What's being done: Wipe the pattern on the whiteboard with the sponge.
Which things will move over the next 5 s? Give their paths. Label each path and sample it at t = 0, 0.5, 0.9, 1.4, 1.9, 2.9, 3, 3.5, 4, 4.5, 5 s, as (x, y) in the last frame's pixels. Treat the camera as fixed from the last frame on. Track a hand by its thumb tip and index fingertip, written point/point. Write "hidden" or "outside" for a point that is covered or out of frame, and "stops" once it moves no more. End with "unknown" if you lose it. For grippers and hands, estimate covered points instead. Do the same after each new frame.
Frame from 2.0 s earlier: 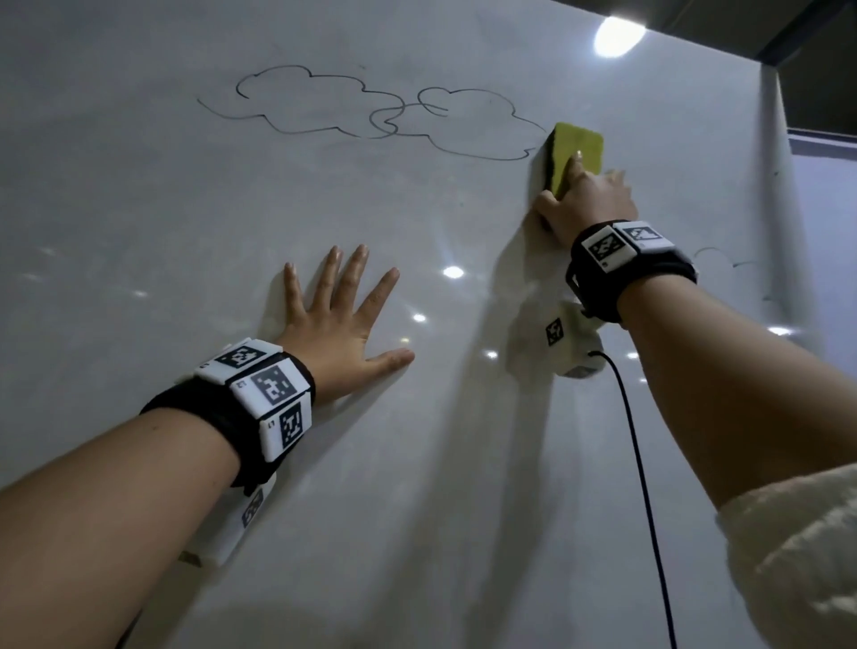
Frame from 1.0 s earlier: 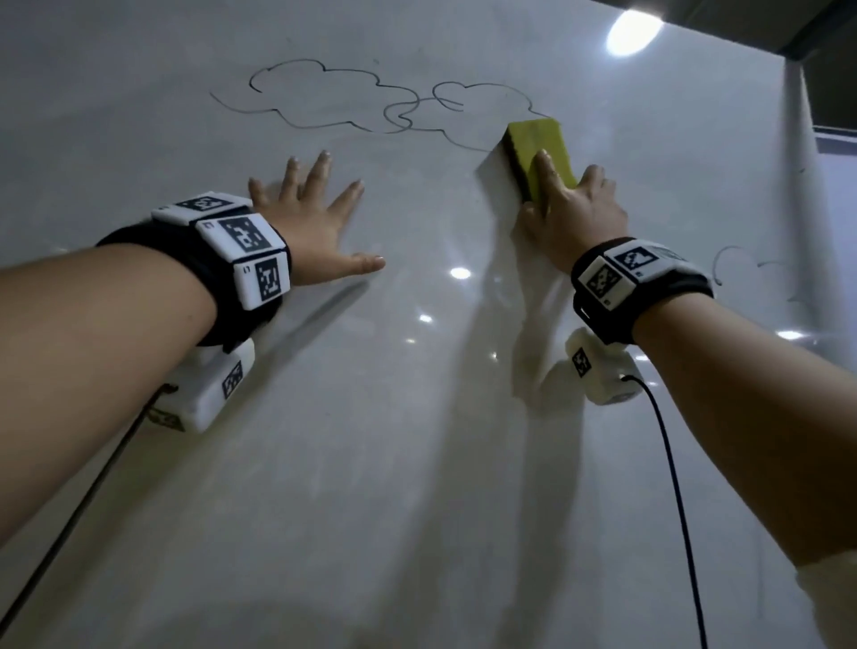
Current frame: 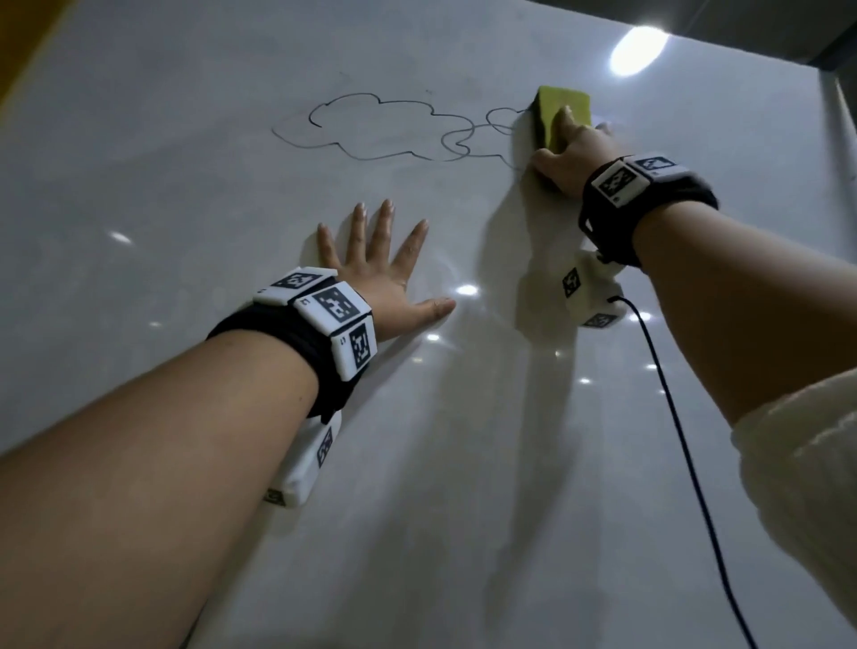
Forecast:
yellow-green sponge eraser: (561, 124) (533, 122) (521, 146) (478, 162) (504, 170) (519, 155) (464, 156) (468, 166) (402, 174) (299, 150) (349, 118)
left hand: (454, 297)/(420, 215) (454, 297)/(417, 215) (448, 301)/(415, 220) (429, 311)/(384, 211) (395, 312)/(357, 216) (395, 312)/(359, 217) (395, 311)/(358, 217) (390, 310)/(358, 216) (277, 291)/(238, 199) (261, 300)/(220, 207) (260, 301)/(221, 207)
right hand: (544, 152)/(577, 107) (510, 147)/(539, 102) (493, 175)/(520, 123) (465, 198)/(481, 137) (472, 199)/(505, 146) (488, 182)/(525, 133) (441, 183)/(471, 129) (444, 196)/(468, 136) (368, 208)/(401, 148) (285, 191)/(302, 124) (331, 152)/(352, 94)

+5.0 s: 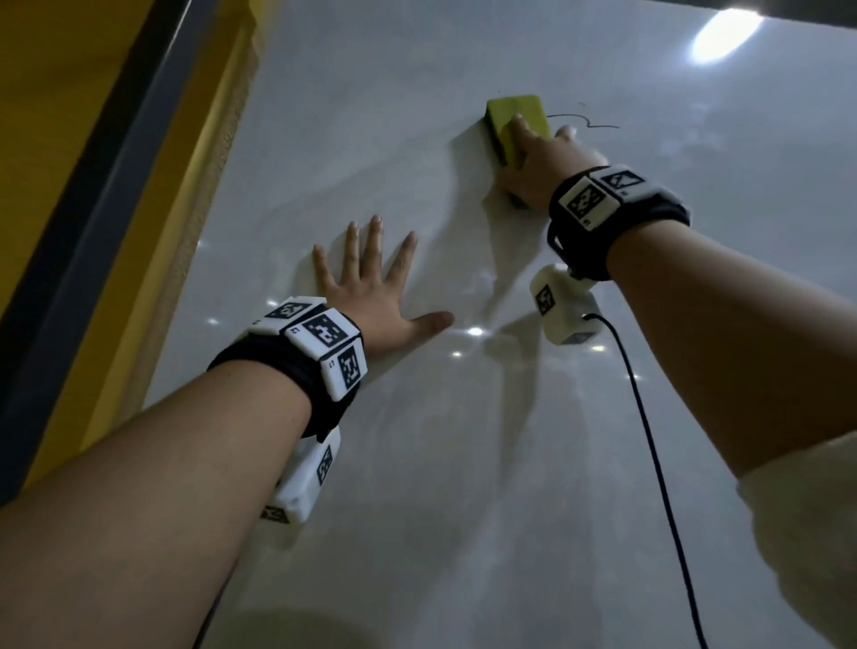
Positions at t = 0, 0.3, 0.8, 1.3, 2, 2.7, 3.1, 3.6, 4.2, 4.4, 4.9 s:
yellow-green sponge eraser: (520, 138) (522, 128) (545, 128) (599, 130) (598, 173) (640, 108) (589, 163) (638, 242) (783, 345) outside outside
left hand: (453, 312)/(408, 227) (450, 312)/(406, 227) (491, 308)/(452, 228) (543, 327)/(517, 245) (543, 330)/(518, 246) (544, 330)/(519, 247) (490, 385)/(454, 281) (507, 386)/(460, 287) (770, 465)/(701, 345) (801, 501)/(749, 379) outside/(843, 419)
right hand: (503, 171)/(519, 115) (511, 163)/(518, 115) (525, 161)/(541, 109) (574, 160)/(595, 112) (583, 210)/(600, 153) (610, 135)/(635, 106) (584, 207)/(584, 147) (623, 291)/(626, 216) (763, 396)/(772, 318) outside outside

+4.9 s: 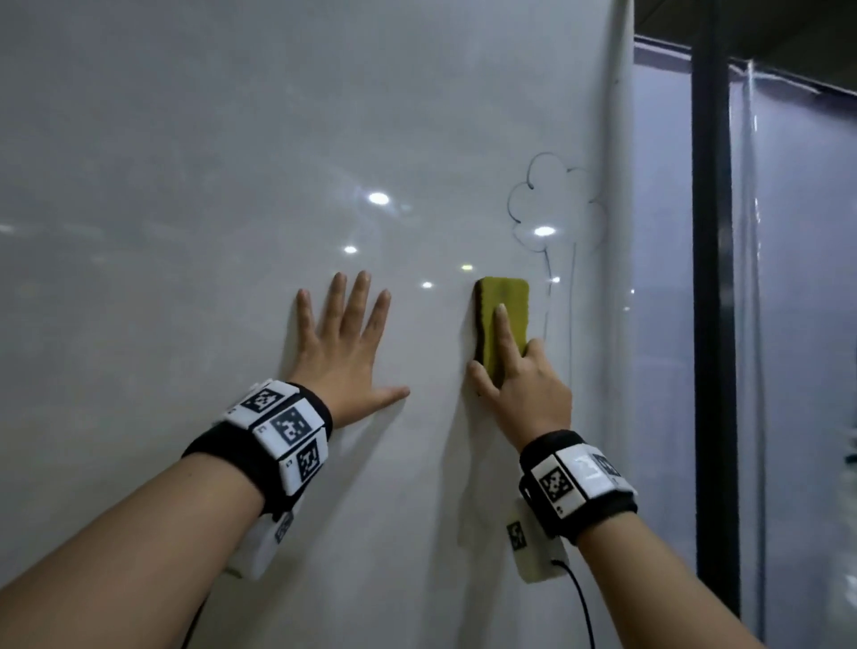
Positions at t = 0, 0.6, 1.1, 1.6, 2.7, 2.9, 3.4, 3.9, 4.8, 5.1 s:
yellow-green sponge eraser: (502, 331) (504, 403) (535, 464) (551, 482) (538, 435) (584, 414) (546, 407) (558, 396) (575, 371) (582, 354)
left hand: (412, 383)/(378, 282) (407, 421)/(383, 297) stops
right hand: (475, 360)/(510, 301) (479, 433)/(506, 394) (504, 487)/(548, 456) (516, 481)/(590, 444) (513, 442)/(535, 406) (563, 410)/(596, 383) (524, 411)/(549, 375) (540, 400)/(565, 365) (554, 368)/(588, 340) (562, 352)/(593, 323)

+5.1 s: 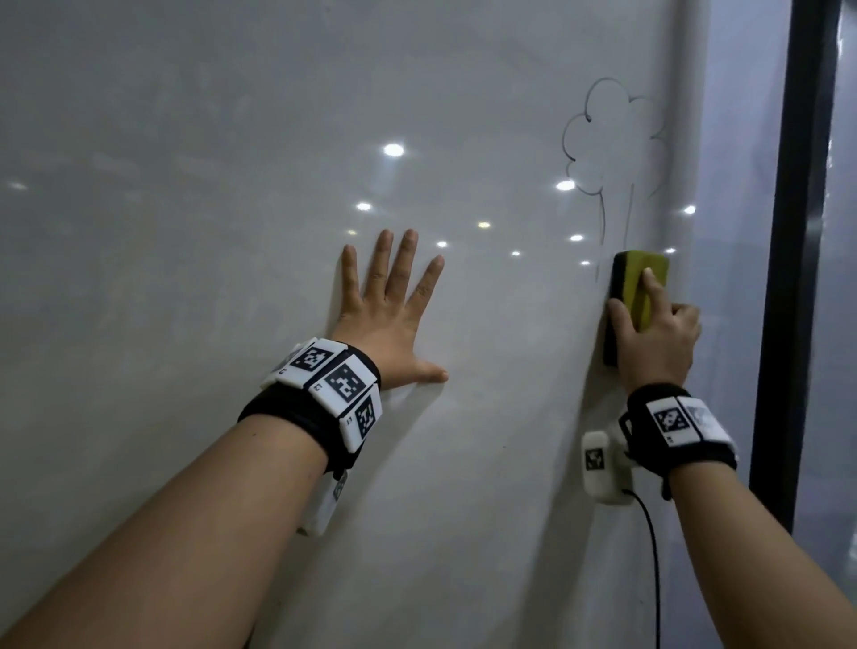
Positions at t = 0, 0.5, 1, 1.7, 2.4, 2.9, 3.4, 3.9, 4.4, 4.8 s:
yellow-green sponge eraser: (636, 305) (633, 295) (600, 293) (622, 256) (650, 240) (662, 221) (657, 160) (628, 116) (619, 125) (603, 150)
left hand: (453, 368)/(432, 246) (453, 369)/(433, 247) (455, 358)/(435, 244) (447, 295)/(427, 174) (445, 302)/(425, 173) stops
right hand: (615, 302)/(650, 271) (614, 293)/(652, 260) (580, 299)/(609, 254) (603, 255)/(640, 218) (633, 238)/(673, 203) (642, 219)/(681, 191) (642, 156)/(681, 130) (611, 122)/(647, 75) (599, 131)/(636, 82) (578, 161)/(613, 107)

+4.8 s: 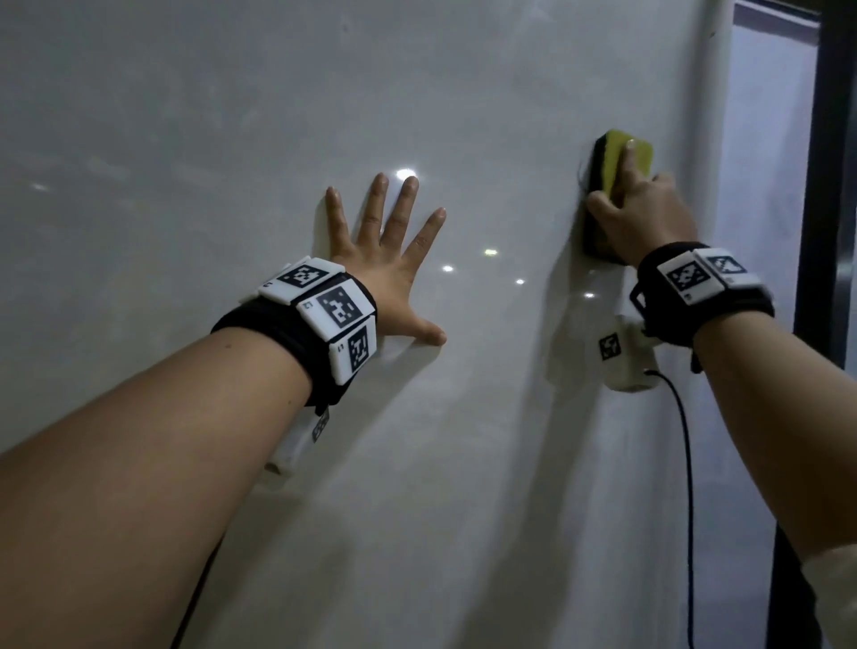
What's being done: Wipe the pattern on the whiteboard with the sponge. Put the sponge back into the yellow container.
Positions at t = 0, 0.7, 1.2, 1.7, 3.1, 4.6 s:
yellow-green sponge eraser: (619, 186) (638, 236) (639, 250) (655, 221) (343, 48) outside
left hand: (449, 333)/(435, 199) (448, 333)/(435, 199) (448, 334)/(435, 200) (447, 335)/(435, 202) (85, 349)/(71, 212) (294, 587)/(221, 487)
right hand: (593, 196)/(631, 143) (617, 241)/(654, 191) (615, 246)/(662, 206) (632, 215)/(676, 181) (342, 100)/(325, 36) outside

